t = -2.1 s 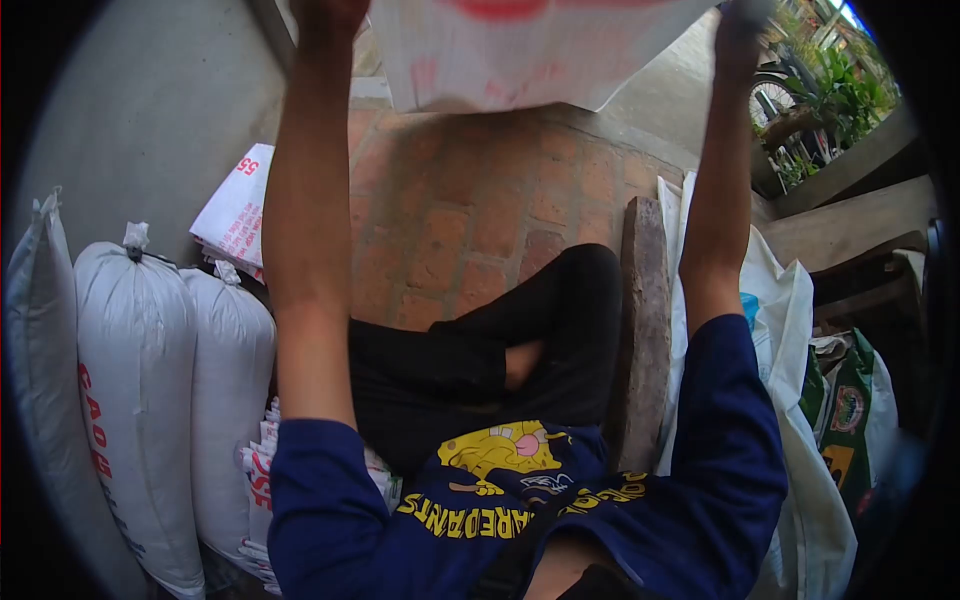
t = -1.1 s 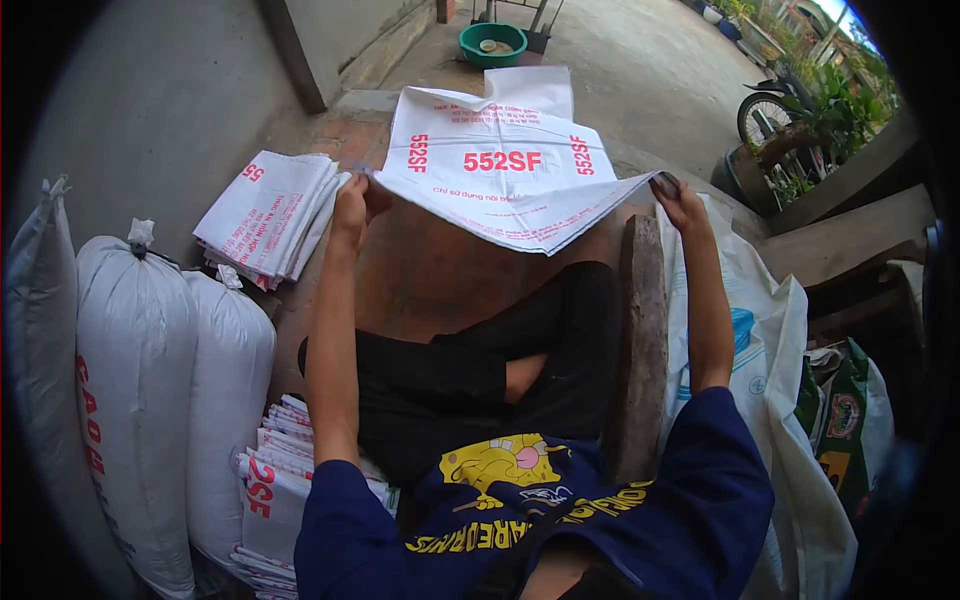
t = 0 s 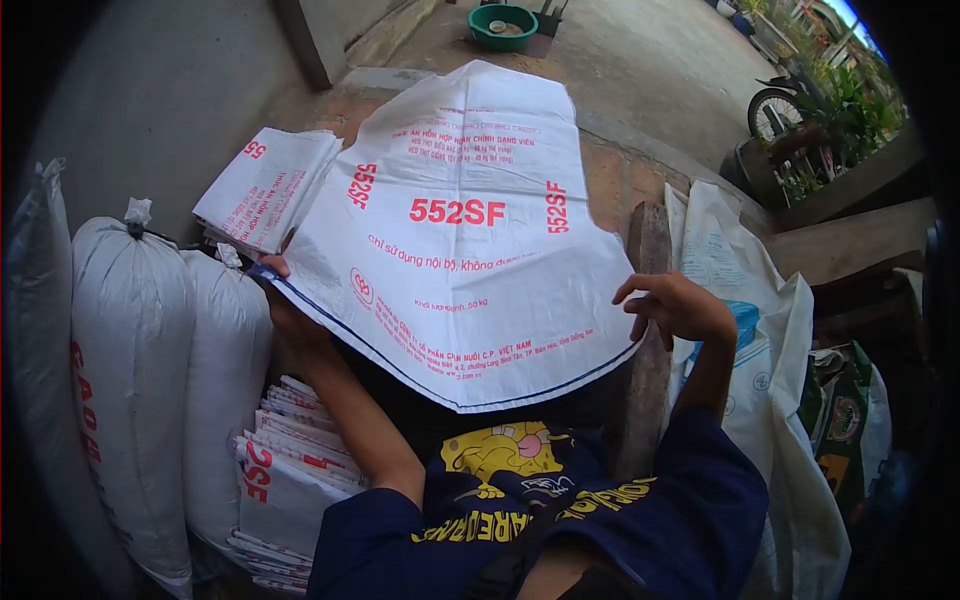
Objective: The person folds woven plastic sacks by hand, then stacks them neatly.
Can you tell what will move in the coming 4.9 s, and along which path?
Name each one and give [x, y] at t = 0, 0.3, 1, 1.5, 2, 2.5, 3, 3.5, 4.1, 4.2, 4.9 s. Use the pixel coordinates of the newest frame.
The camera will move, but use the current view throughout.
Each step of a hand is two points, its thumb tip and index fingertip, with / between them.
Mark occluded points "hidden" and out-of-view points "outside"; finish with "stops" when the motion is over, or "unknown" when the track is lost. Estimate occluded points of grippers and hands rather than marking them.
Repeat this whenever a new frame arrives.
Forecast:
white woven sack with red print: [458, 232] [453, 235] [497, 225] [493, 207] [473, 245] [490, 255] [471, 206] [489, 231] [496, 245] [496, 240] [482, 243]
left hand: [265, 277]/[286, 268] [278, 268]/[289, 284] [279, 253]/[273, 252] [547, 283]/[526, 250] [269, 246]/[252, 225] [414, 182]/[423, 164] [377, 88]/[362, 82] [373, 234]/[351, 236] [348, 246]/[351, 253] [338, 201]/[352, 211] [319, 231]/[329, 225]
right hand: [631, 303]/[623, 304] [610, 280]/[622, 267] [695, 332]/[696, 306] [568, 361]/[538, 317] [566, 397]/[546, 348] [625, 362]/[614, 360] [606, 371]/[605, 370] [592, 385]/[571, 382] [630, 372]/[607, 364] [634, 373]/[607, 365] [505, 281]/[498, 260]

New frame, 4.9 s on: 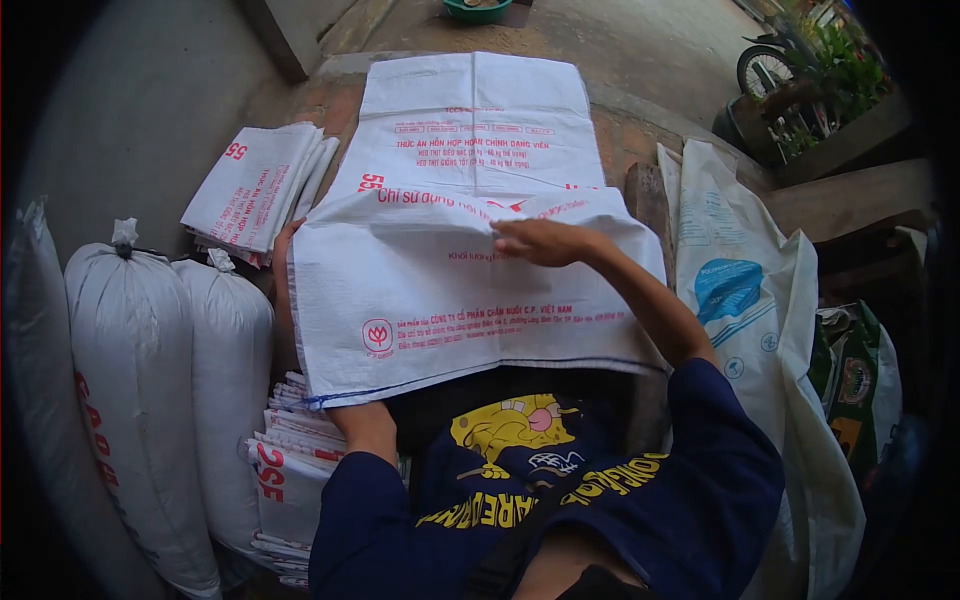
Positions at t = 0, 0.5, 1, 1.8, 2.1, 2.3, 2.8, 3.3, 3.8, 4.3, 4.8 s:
white woven sack with red print: [473, 217] [467, 235] [474, 232] [456, 248] [479, 244] [496, 211] [548, 251] [533, 247] [522, 251] [542, 256] [557, 249]
left hand: [307, 223]/[316, 216] [294, 202]/[322, 186] [319, 266]/[334, 260] [222, 354]/[237, 320] [308, 241]/[341, 211] [548, 258]/[563, 216] [650, 434]/[676, 410] [636, 383]/[650, 346] [578, 336]/[582, 307] [506, 330]/[531, 279] [491, 264]/[478, 258]
right hand: [498, 255]/[490, 233] [509, 254]/[524, 223] [616, 214]/[636, 204] [436, 324]/[438, 283] [473, 318]/[472, 271] [570, 286]/[594, 234] [639, 349]/[656, 284] [646, 357]/[665, 281] [635, 319]/[636, 294] [679, 317]/[691, 310] [760, 269]/[759, 252]

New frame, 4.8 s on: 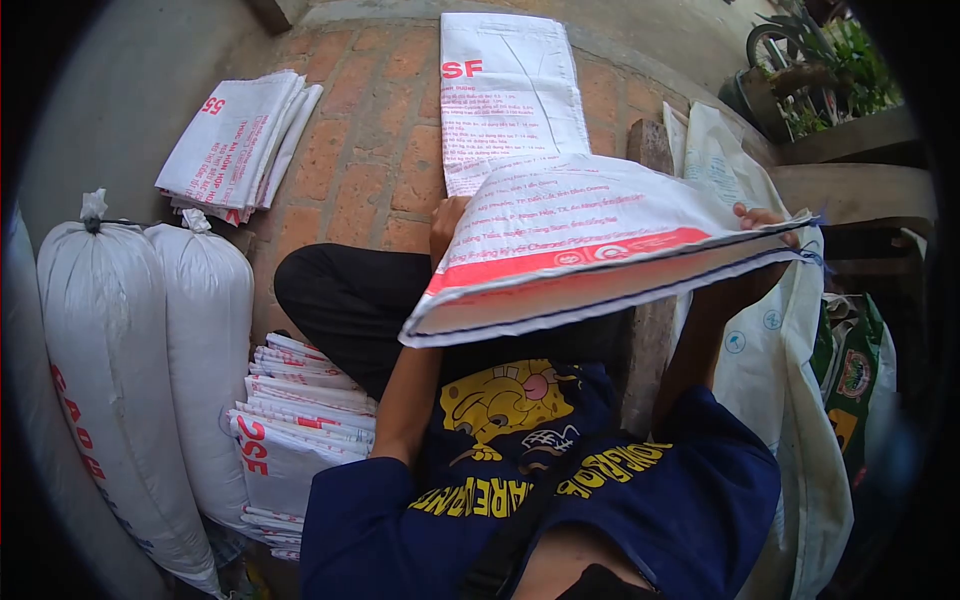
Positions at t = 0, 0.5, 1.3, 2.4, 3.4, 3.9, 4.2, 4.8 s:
white woven sack with red print: [555, 202] [564, 233] [527, 187] [504, 126] [504, 126] [483, 124] stops
left hand: [485, 216]/[470, 208] [525, 289]/[527, 246] [426, 271]/[422, 270] unknown
right hand: [781, 246]/[781, 228] [807, 269]/[807, 252] [640, 245]/[635, 244] unknown

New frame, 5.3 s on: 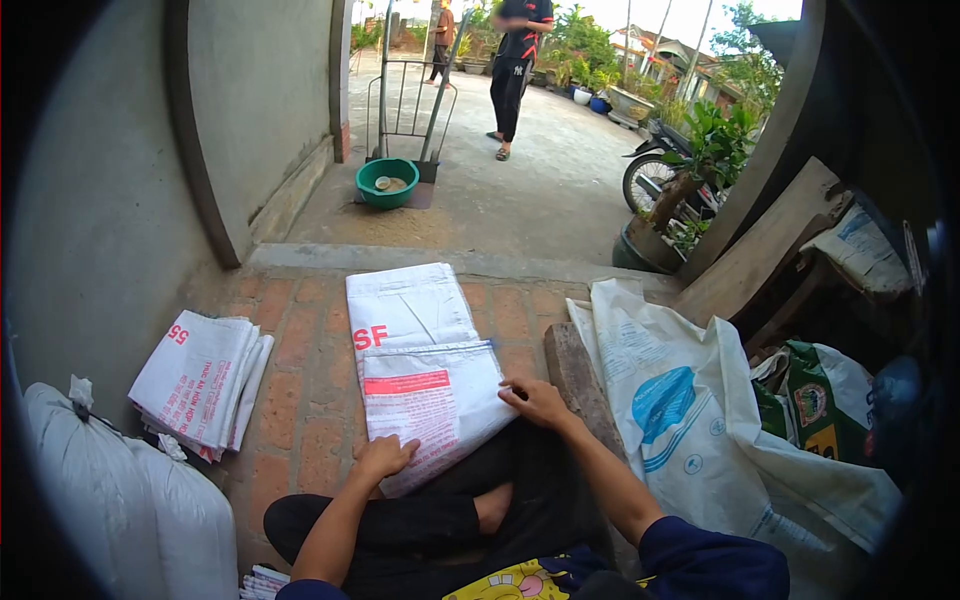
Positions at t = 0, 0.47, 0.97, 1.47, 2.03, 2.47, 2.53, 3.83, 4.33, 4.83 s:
white woven sack with red print: [423, 375] [422, 376] [422, 373] [419, 366] [449, 348] [507, 225] [521, 196] [414, 428] [438, 415] [327, 281]
left hand: [415, 441]/[392, 444] [388, 432]/[370, 425] [402, 450]/[369, 427] [383, 408]/[370, 399] [361, 342]/[376, 330] unknown
right hand: [503, 391]/[506, 383] [497, 416]/[495, 392] [487, 418]/[499, 385] [497, 409]/[487, 387] [562, 317]/[563, 298] unknown

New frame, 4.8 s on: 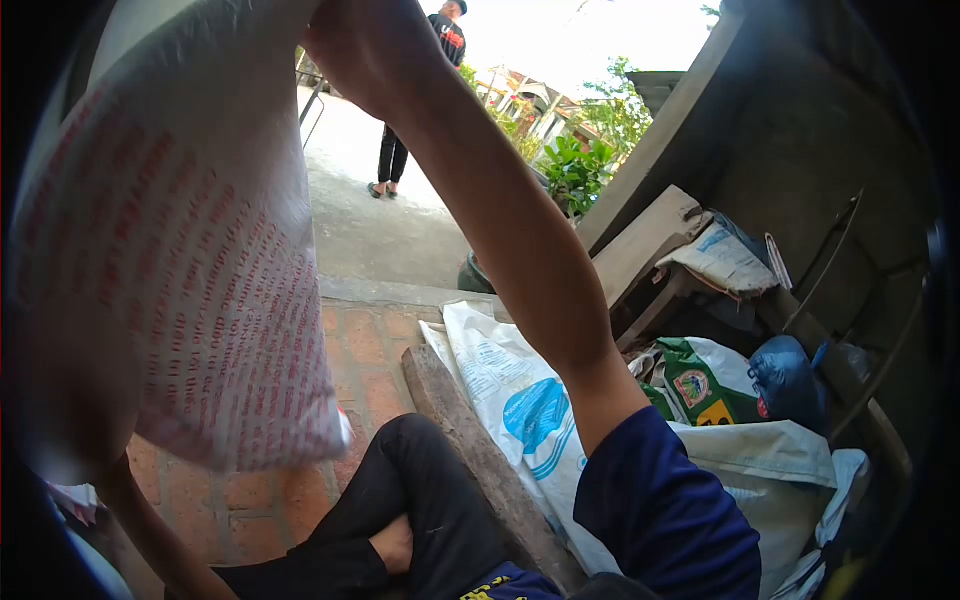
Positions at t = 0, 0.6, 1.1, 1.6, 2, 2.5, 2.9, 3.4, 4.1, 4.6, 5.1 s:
white woven sack with red print: [195, 277] [331, 417] [364, 421] [352, 420] [328, 380] [356, 451] [384, 484] [399, 516] [413, 550] [390, 548] [376, 522]
left hand: [87, 389]/[80, 363] [262, 430]/[248, 429] [335, 421]/[326, 421] [318, 437]/[287, 412] [252, 377]/[255, 381] [232, 531]/[256, 517] [358, 596]/[291, 566] outside outside outside outside/[294, 590]
right hand: outside [466, 428]/[446, 423] [460, 455]/[447, 467] [422, 389]/[425, 380] [388, 309]/[370, 289] [484, 440]/[473, 390] [532, 535]/[503, 481] [564, 546]/[529, 526] [606, 490]/[587, 473] [498, 501]/[485, 508] [486, 519]/[479, 484]

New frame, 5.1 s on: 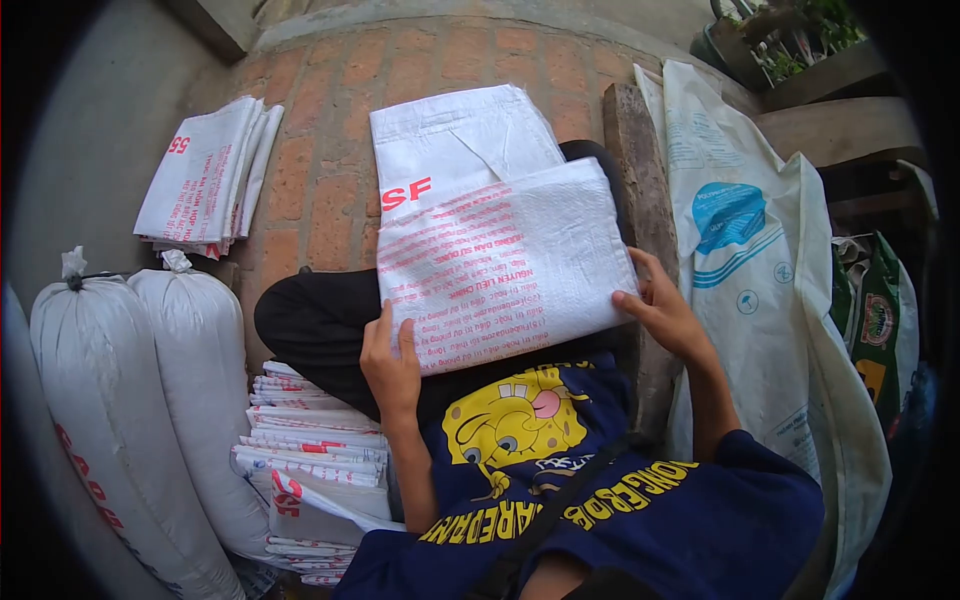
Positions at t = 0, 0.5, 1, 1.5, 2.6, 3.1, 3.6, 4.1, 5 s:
white woven sack with red print: [495, 247] [494, 240] [519, 428] [533, 320] [483, 256] [257, 72] [189, 165] [176, 180] [151, 262]
left hand: [416, 327]/[381, 302] [423, 377]/[413, 326] [360, 432]/[298, 388] [431, 373]/[427, 350] [370, 278]/[378, 281] [166, 190]/[164, 177] [185, 206]/[184, 207] [178, 235]/[181, 235] [372, 384]/[336, 358]
right hand: [613, 296]/[629, 252] [599, 334]/[589, 280] [676, 309]/[690, 279] [651, 256]/[632, 214] [585, 265]/[575, 245] [510, 54]/[494, 32] [504, 210]/[494, 191] [499, 208]/[491, 201] [482, 198]/[503, 184]

